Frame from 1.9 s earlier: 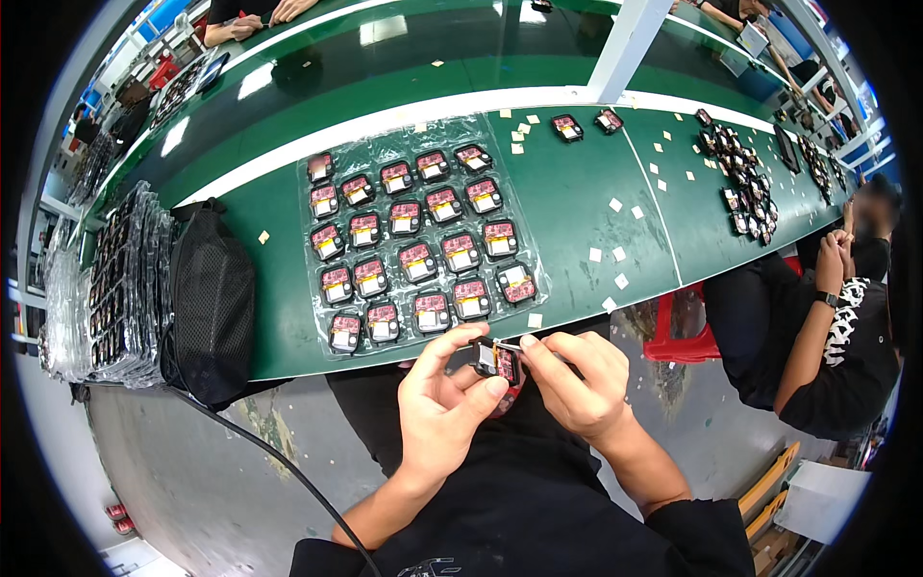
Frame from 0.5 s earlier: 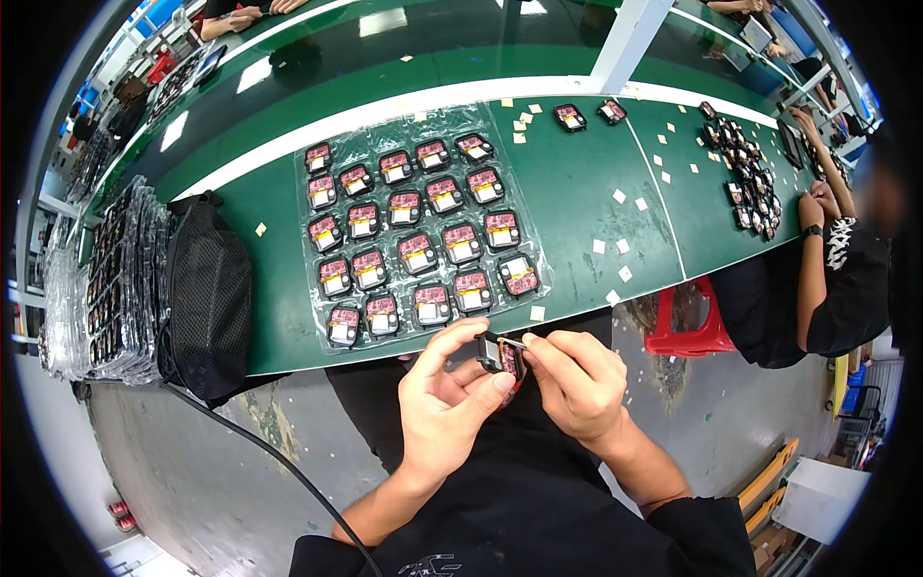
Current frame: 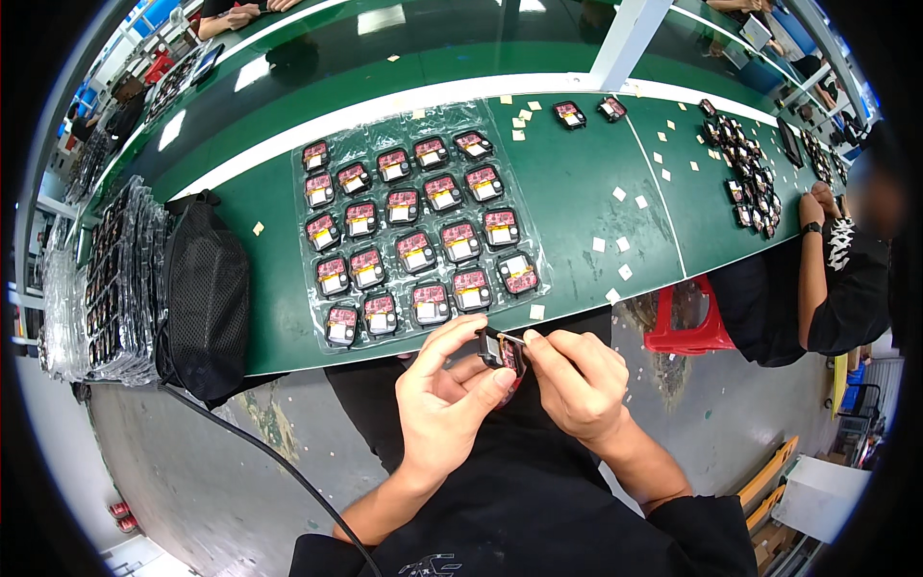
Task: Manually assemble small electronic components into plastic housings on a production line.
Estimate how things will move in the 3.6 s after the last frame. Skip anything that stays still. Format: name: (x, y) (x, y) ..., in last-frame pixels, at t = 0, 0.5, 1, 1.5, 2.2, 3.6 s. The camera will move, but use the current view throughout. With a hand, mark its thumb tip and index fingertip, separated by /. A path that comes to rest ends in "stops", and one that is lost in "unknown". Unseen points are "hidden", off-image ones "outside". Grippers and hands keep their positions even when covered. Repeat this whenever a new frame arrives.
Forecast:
metal tweezers: (516, 340) (516, 345) (513, 340) (569, 125) (585, 271) (515, 348)
black housing with pink circuit board: (500, 352) (500, 354) (499, 350) (355, 174) (350, 140) (350, 140)
black housing with pink circuit board: (570, 114) (570, 114) (570, 114) (570, 114) (548, 243) (499, 367)
left hand: (508, 376)/(482, 320) (507, 377)/(482, 320) (508, 375)/(481, 319) (364, 183)/(350, 174) (413, 168)/(397, 141) (498, 387)/(485, 320)
right hand: (536, 351)/(533, 333) (535, 353)/(534, 336) (539, 352)/(533, 331) (559, 133)/(567, 112) (536, 280)/(556, 240) (538, 359)/(539, 346)

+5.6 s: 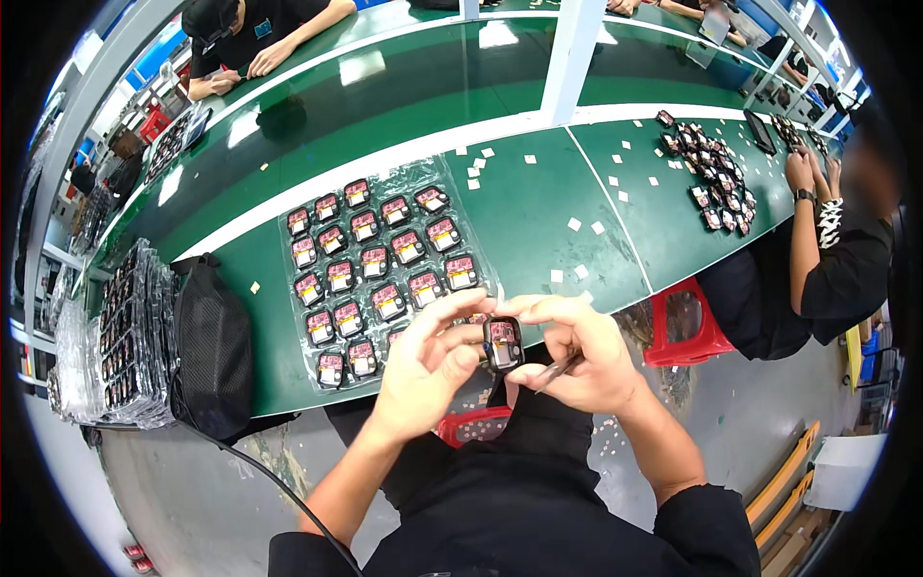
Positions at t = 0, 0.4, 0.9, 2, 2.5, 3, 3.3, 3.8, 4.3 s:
metal tweezers: (552, 371) (513, 380) (483, 369) (601, 289) (745, 205) (718, 198) (700, 195) (668, 189) (574, 198)
black housing with pink circuit board: (502, 343) (455, 376) (462, 387) (421, 259) (387, 185) stops
bunch of black housings: (720, 196) (720, 196) (720, 196) (720, 196) (720, 196) (713, 189) (698, 175) (660, 195) (573, 215)
left hand: (477, 348)/(483, 299) (478, 399)/(448, 349) (464, 411)/(451, 350) (437, 277)/(413, 239) (398, 192)/(384, 184) (654, 176)/(649, 133) (702, 171)/(698, 145) (662, 183)/(663, 170) (552, 212)/(557, 181)
right hand: (513, 374)/(523, 317) (490, 390)/(502, 356) (516, 390)/(500, 363) (590, 287)/(594, 272) (741, 204)/(744, 197) (721, 191)/(727, 172) (701, 186)/(709, 169) (666, 193)/(680, 181) (578, 206)/(599, 181)

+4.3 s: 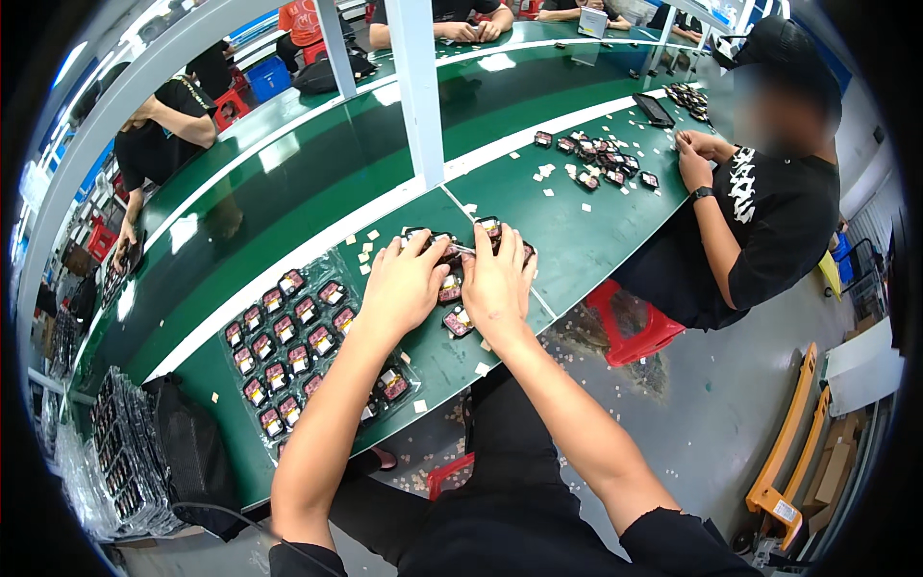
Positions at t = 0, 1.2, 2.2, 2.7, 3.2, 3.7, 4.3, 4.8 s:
metal tweezers: (464, 250) hidden (422, 410) (423, 413) (424, 414) (460, 378) (467, 381) (423, 353)
bunch of black housings: (461, 268) (438, 266) stops
black housing with pink circuit board: hidden (411, 386) (405, 421) (406, 425) (409, 424) (344, 356) (322, 264) (310, 270)
left hand: (443, 271)/(442, 240) (390, 387)/(403, 355) (392, 437)/(398, 391) (398, 439)/(399, 395) (401, 440)/(402, 396) (356, 369)/(332, 336) (340, 269)/(327, 268) (394, 513)/(400, 491)
right hand: (469, 257)/(484, 226) (444, 387)/(448, 356) (448, 415)/(443, 402) (447, 413)/(444, 406) (449, 416)/(445, 406) (475, 380)/(473, 371) (487, 383)/(485, 372) (458, 350)/(451, 337)

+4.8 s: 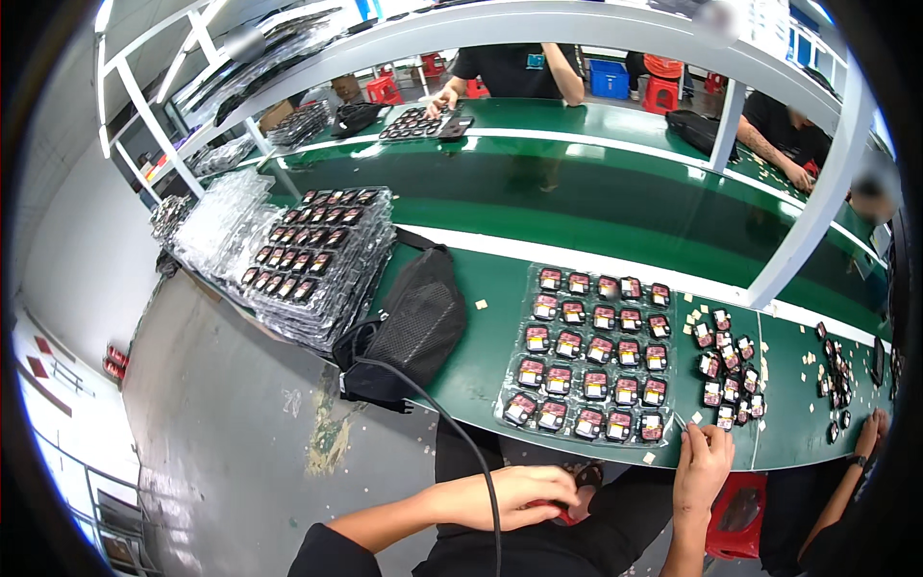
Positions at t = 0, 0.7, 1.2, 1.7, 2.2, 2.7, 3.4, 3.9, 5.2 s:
clear plastic compartment tray: (226, 209) (227, 205) (229, 205) (212, 214) (372, 337) (583, 362) (609, 354) (710, 341) (639, 351)
left hand: (554, 515)/(575, 503) (212, 233)/(203, 218) (217, 237)/(218, 228) (184, 257)/(181, 237) (270, 434)/(293, 462) (480, 472)/(512, 508) (417, 459)/(422, 464) (628, 330)/(643, 316) (513, 312)/(524, 293)
right hand: (687, 438)/(693, 426) (728, 443)/(745, 428) (737, 453)/(758, 438) (738, 435)/(756, 423) (660, 467)/(620, 379) (682, 431)/(676, 397) (672, 372)/(698, 344) (764, 400)/(763, 376) (694, 399)/(720, 366)

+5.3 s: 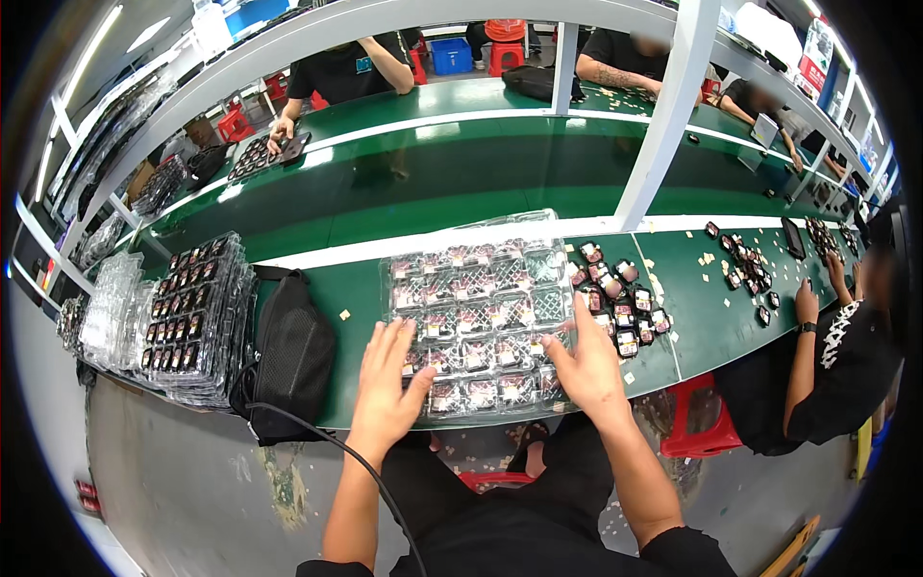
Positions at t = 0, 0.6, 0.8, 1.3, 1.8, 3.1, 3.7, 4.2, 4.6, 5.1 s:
metal tweezers: (587, 375) (587, 375) (587, 375) (620, 349) (616, 374) (528, 425) (523, 427) (518, 429) (517, 431) (530, 424)
black housing with pink circuit board: hidden (625, 343) (625, 343) (625, 343) (623, 364) (511, 433) (506, 434) (504, 434) (503, 437) (457, 432)
left hand: (428, 369)/(403, 324) (441, 382)/(414, 338) (433, 379)/(402, 334) (493, 415)/(493, 384) (499, 407)/(498, 379) (501, 452)/(503, 408) (502, 452)/(498, 407) (506, 454)/(497, 407) (505, 458)/(497, 411) (466, 453)/(442, 410)
right hand: (548, 339)/(578, 293) (534, 348)/(555, 314) (592, 355)/(602, 340) (626, 371)/(628, 357) (614, 376)/(631, 365) (540, 436)/(546, 424) (537, 435)/(541, 426) (533, 438)/(537, 429) (532, 441)/(536, 431) (537, 431)/(542, 418)

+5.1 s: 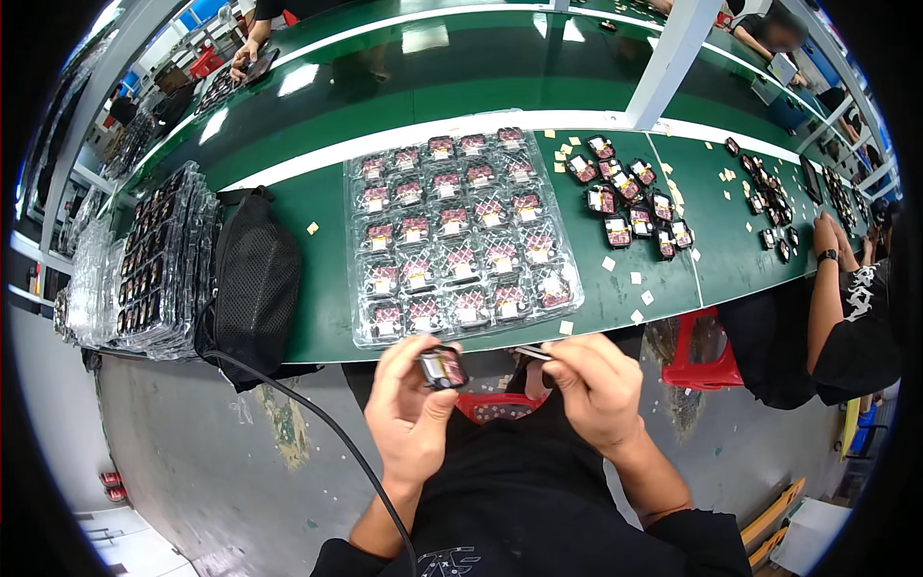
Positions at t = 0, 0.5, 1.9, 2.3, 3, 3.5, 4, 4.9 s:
metal tweezers: (535, 353) (672, 268) (515, 370) stops
black housing with pink circuit board: (443, 368) (380, 322) (388, 317) stops
black housing with pink circuit board: (665, 244) (664, 245) (495, 380) (501, 381) (502, 382) (499, 377) (501, 379) (507, 375)
left hand: (457, 392)/(427, 335) (393, 337)/(374, 320) (500, 407)/(474, 345) (509, 408)/(484, 347) (514, 406)/(491, 347) (507, 400)/(482, 343) (508, 400)/(486, 346) (516, 398)/(494, 343)
right hand: (544, 361)/(550, 346) (661, 260)/(673, 250) (531, 382)/(534, 360) (538, 380)/(539, 360) (536, 378)/(537, 366) stops

